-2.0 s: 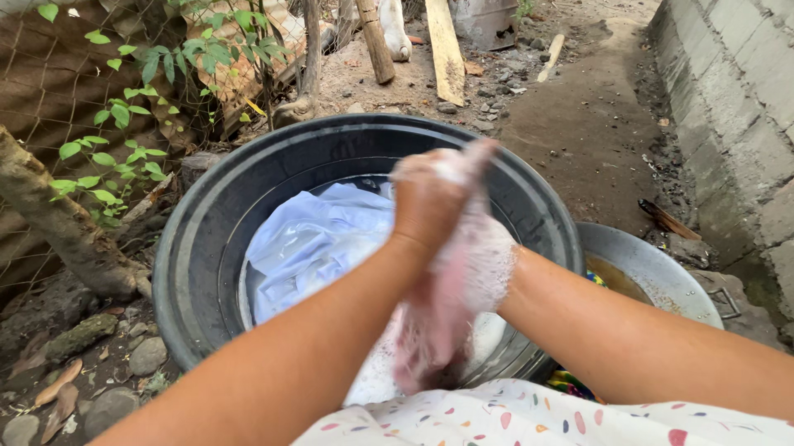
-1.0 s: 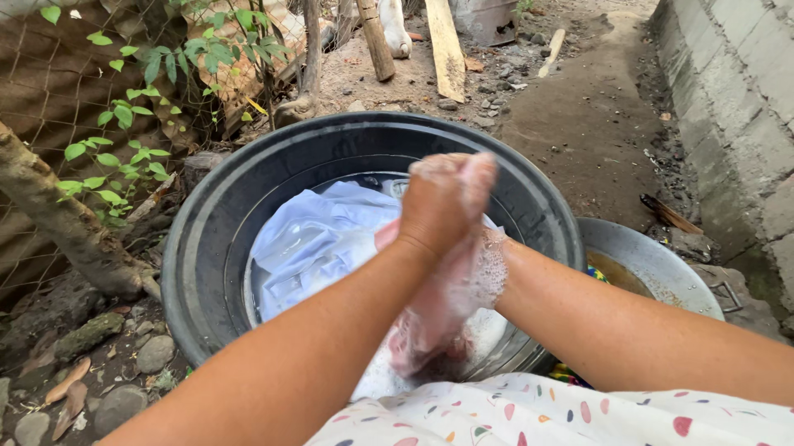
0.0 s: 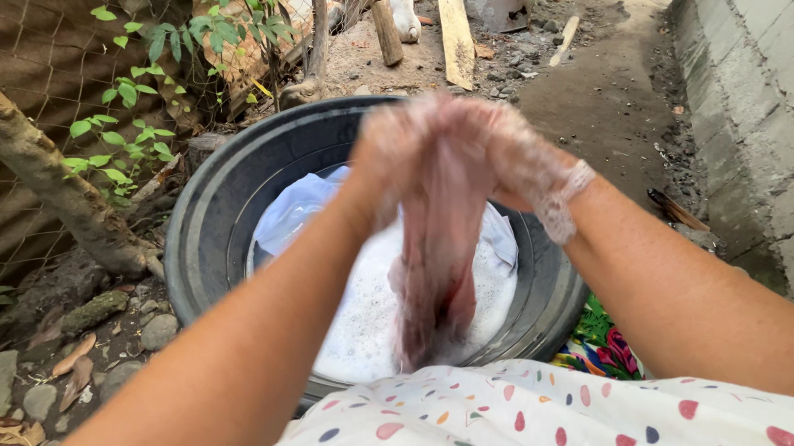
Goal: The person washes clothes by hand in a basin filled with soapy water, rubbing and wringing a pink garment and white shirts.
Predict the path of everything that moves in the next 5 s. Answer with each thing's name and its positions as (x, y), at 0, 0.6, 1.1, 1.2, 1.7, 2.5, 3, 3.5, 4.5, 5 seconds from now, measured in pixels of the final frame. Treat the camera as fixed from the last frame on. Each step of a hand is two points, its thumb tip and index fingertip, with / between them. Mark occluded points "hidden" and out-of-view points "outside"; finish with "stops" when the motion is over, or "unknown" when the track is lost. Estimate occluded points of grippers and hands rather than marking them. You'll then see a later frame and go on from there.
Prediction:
pink garment: (440, 229) (448, 217) (414, 274) (410, 281) (417, 286) (414, 249) (470, 194) (414, 282) (408, 285) (424, 241)
left hand: (436, 108)/(439, 139) (425, 205)/(410, 209) (431, 120)/(436, 139) (422, 134)/(426, 169) (440, 152)/(433, 170) (427, 113)/(426, 139) (453, 159)/(447, 157) (411, 137)/(411, 177) (418, 160)/(416, 182) (367, 187)/(366, 201)
right hand: (441, 139)/(441, 149) (511, 76)/(500, 97) (425, 176)/(416, 179) (426, 179)/(419, 181) (413, 205)/(406, 210) (408, 184)/(397, 183) (505, 95)/(495, 111) (428, 183)/(426, 205) (422, 189)/(411, 209) (438, 129)/(440, 151)

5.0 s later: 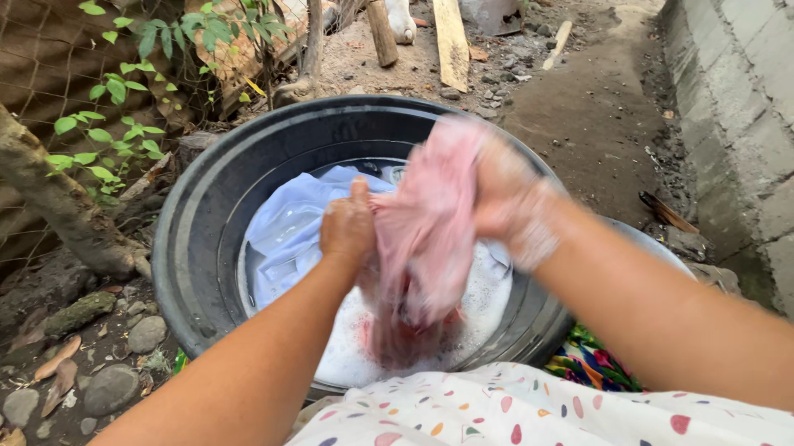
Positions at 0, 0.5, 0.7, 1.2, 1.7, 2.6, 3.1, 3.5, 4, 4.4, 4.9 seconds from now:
pink garment: (424, 242) (434, 210) (424, 216) (439, 185) (455, 282) (436, 289) (436, 290) (435, 293) (434, 295) (437, 202) (420, 260)
left hand: (367, 185)/(366, 199) (455, 62)/(455, 108) (445, 40)/(445, 79) (393, 132)/(410, 146) (517, 147)/(487, 180) (469, 155)/(462, 188) (467, 159)/(458, 189) (468, 171)/(456, 184) (457, 173)/(449, 173) (364, 171)/(362, 189) (357, 187)/(366, 215)
right hand: (443, 128)/(445, 151) (467, 117)/(453, 126) (424, 226)/(411, 231) (487, 90)/(424, 108) (445, 129)/(415, 141) (411, 221)/(396, 232) (411, 214)/(394, 220) (435, 192)/(405, 204) (438, 186)/(414, 184) (493, 87)/(446, 99) (446, 181)/(404, 212)

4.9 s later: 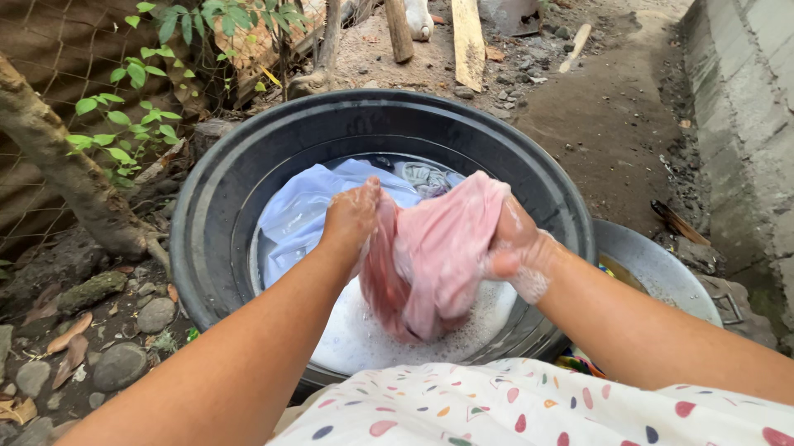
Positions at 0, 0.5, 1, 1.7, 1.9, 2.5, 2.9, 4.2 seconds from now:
pink garment: (432, 254) (459, 245) (436, 276) (525, 135) (462, 271) (438, 328) (424, 296) (427, 306)
left hand: (373, 180)/(381, 208) (358, 201)/(365, 224) (382, 180)/(385, 204) (434, 175)/(421, 178) (498, 177)/(488, 184) (490, 209)/(470, 226) (422, 201)/(423, 235) (435, 226)/(434, 232)
right hand: (463, 177)/(420, 206) (510, 167)/(463, 176) (465, 158)/(442, 171) (495, 81)/(466, 103) (452, 140)/(433, 160) (419, 230)/(407, 248) (431, 225)/(418, 241) (418, 255)/(405, 269)

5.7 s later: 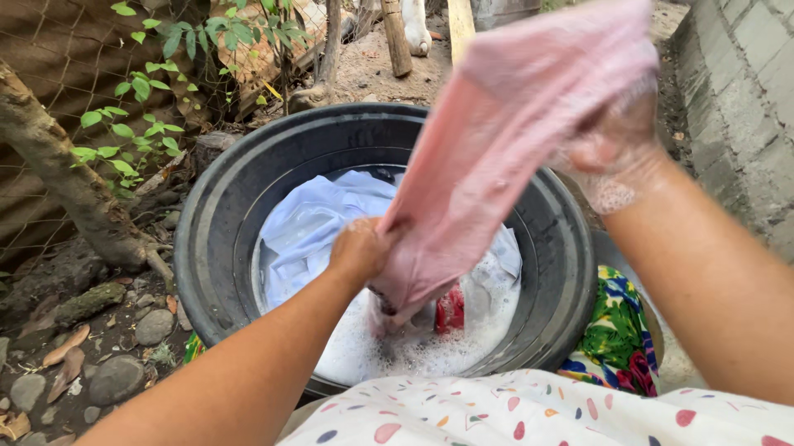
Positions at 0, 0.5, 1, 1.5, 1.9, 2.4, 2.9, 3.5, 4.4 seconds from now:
pink garment: (490, 161) (426, 271) (421, 267) (414, 281) (422, 287) (456, 202) (411, 270) (479, 178) (419, 279)
left hand: (417, 215)/(399, 227) (437, 158)/(430, 191) (432, 162)/(403, 183) (446, 166)/(429, 183) (433, 197)/(432, 203) (350, 205)/(363, 224) (347, 179)/(350, 197) (415, 190)/(408, 190) (424, 163)/(420, 193)
right hand: (489, 51)/(471, 73) (412, 201)/(409, 213) (407, 245)/(411, 254) (404, 239)/(406, 249) (414, 223)/(415, 233) (546, 73)/(500, 79) (464, 205)/(432, 233) (541, 59)/(510, 78) (403, 232)/(402, 246)

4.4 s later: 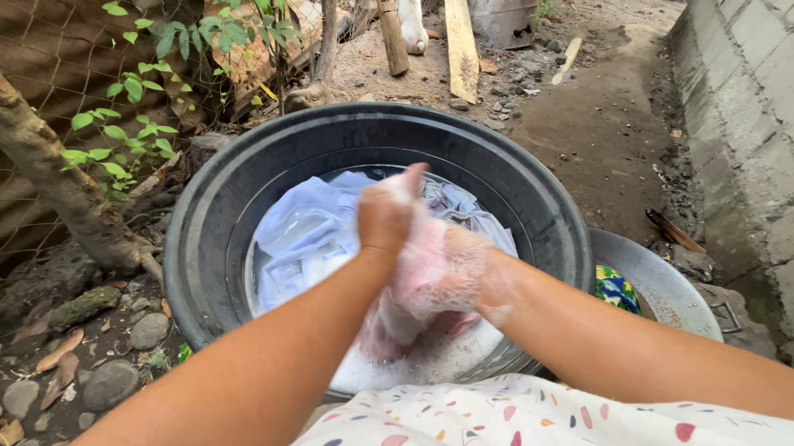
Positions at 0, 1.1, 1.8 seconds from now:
pink garment: (416, 282) (429, 246) (431, 231)
left hand: (420, 166)/(417, 195) (389, 181)/(383, 196) (432, 126)/(438, 149)
right hand: (399, 235)/(398, 249) (457, 165)/(438, 158) (447, 208)/(421, 178)

